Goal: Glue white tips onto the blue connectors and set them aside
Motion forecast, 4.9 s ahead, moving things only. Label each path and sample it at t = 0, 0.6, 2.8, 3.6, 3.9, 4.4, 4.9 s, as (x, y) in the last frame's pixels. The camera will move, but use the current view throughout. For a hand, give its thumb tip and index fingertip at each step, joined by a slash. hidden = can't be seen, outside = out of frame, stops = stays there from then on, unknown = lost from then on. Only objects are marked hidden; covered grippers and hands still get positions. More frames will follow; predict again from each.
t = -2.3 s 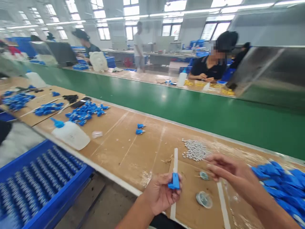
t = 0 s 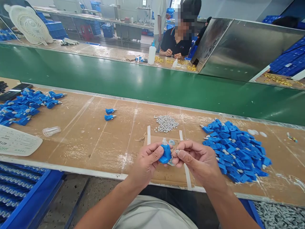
blue connector: (165, 154) (167, 155) (104, 114) stops
blue connector: hidden hidden hidden (177, 142) (160, 146) (156, 147) (168, 157)
thin wooden glue stick: hidden hidden hidden hidden (172, 153) (173, 157) (185, 152)
right hand: (177, 152)/(175, 153) (173, 153)/(172, 154) (217, 107)/(220, 105) (185, 140)/(182, 140) (175, 153)/(175, 154) (173, 157)/(172, 160) (193, 148)/(192, 148)

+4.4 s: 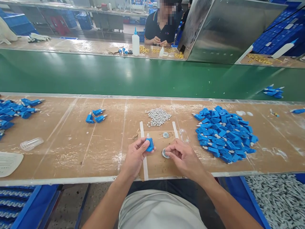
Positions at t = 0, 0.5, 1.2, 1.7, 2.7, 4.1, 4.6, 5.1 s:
blue connector: (149, 144) (162, 152) (165, 155) (165, 155) (146, 155) (157, 149) (159, 150) (153, 147)
thin wooden glue stick: (167, 151) (178, 146) (172, 146) (171, 147) hidden hidden (168, 143) hidden
small white tip: hidden hidden hidden hidden hidden (168, 140) (174, 143) (166, 146)
left hand: (150, 141)/(152, 142) (160, 147)/(167, 149) (163, 149)/(171, 153) (163, 150)/(170, 153) (143, 149)/(149, 148) (154, 143)/(159, 142) (156, 143)/(162, 143) (151, 143)/(155, 141)
right hand: (168, 151)/(167, 154) (185, 141)/(184, 141) (178, 144)/(178, 144) (176, 146)/(175, 147) (163, 129)/(163, 131) (169, 140)/(166, 139) (176, 142)/(172, 140) (168, 144)/(167, 147)

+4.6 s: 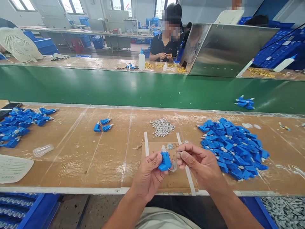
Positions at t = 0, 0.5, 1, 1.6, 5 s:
blue connector: (165, 161) (158, 158) (162, 163) (166, 166) (101, 124)
bunch of blue connectors: (245, 102) (245, 102) (245, 102) (245, 102) (200, 89)
small white tip: (180, 155) (173, 157) (170, 166) (169, 161) hidden
left hand: (163, 154)/(168, 154) (158, 153)/(161, 151) (159, 158)/(164, 155) (163, 161)/(169, 156) unknown
right hand: (182, 154)/(178, 152) (174, 155)/(173, 158) (172, 166)/(170, 167) (170, 163)/(169, 164) (193, 97)/(197, 96)

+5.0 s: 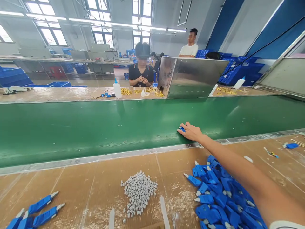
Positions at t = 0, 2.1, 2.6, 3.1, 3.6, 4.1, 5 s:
blue connector: hidden hidden (182, 224) outside outside outside outside
bunch of blue connectors: (183, 129) (207, 171) hidden hidden hidden hidden hidden
right hand: (178, 131)/(181, 127) (203, 175)/(204, 170) outside/(179, 220) outside outside outside outside

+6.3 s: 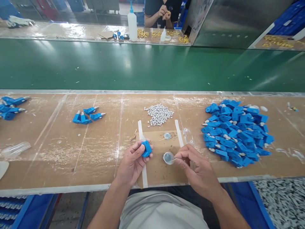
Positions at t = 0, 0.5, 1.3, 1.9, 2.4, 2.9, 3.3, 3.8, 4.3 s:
blue connector: (146, 149) (145, 148) (145, 148) (145, 149) (149, 151) (164, 159) (163, 160) (163, 161) (161, 162)
thin wooden glue stick: (173, 160) (174, 160) (173, 162) (173, 158) (177, 155) (173, 155) (172, 154) (170, 154) (168, 155)
left hand: (145, 146)/(149, 141) (144, 146)/(148, 141) (143, 147)/(148, 142) (143, 146)/(147, 142) (147, 149)/(154, 144) (161, 152)/(172, 154) (161, 154)/(171, 158) (162, 155)/(169, 160) (159, 155)/(168, 159)
right hand: (178, 159)/(177, 163) (179, 159)/(179, 163) (183, 168)/(179, 169) (178, 160)/(175, 161) (187, 156)/(185, 156) (187, 156)/(185, 157) (183, 156)/(180, 156) (180, 156)/(177, 157) (179, 157)/(176, 157)

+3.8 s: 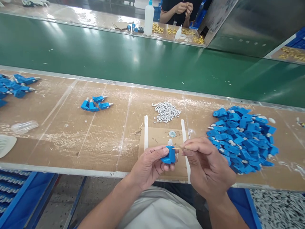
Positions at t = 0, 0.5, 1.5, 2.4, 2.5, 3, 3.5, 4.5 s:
blue connector: (169, 155) (166, 155) (154, 157) (161, 152) (168, 154) (176, 159) (173, 156) (167, 155)
small white tip: hidden hidden hidden (176, 145) (180, 150) (183, 154) (178, 152) hidden
left hand: (169, 149)/(175, 154) (165, 148)/(173, 153) (152, 152)/(160, 150) (160, 147)/(167, 145) (167, 149)/(173, 148) (176, 157)/(181, 152) (176, 154)/(181, 156) (163, 148)/(168, 144)
right hand: (188, 151)/(186, 152) (187, 152)/(185, 152) (161, 122)/(159, 124) (179, 146)/(177, 147) (183, 150)/(180, 150) (184, 156)/(183, 156) (180, 154)/(178, 154) (183, 153)/(178, 140)

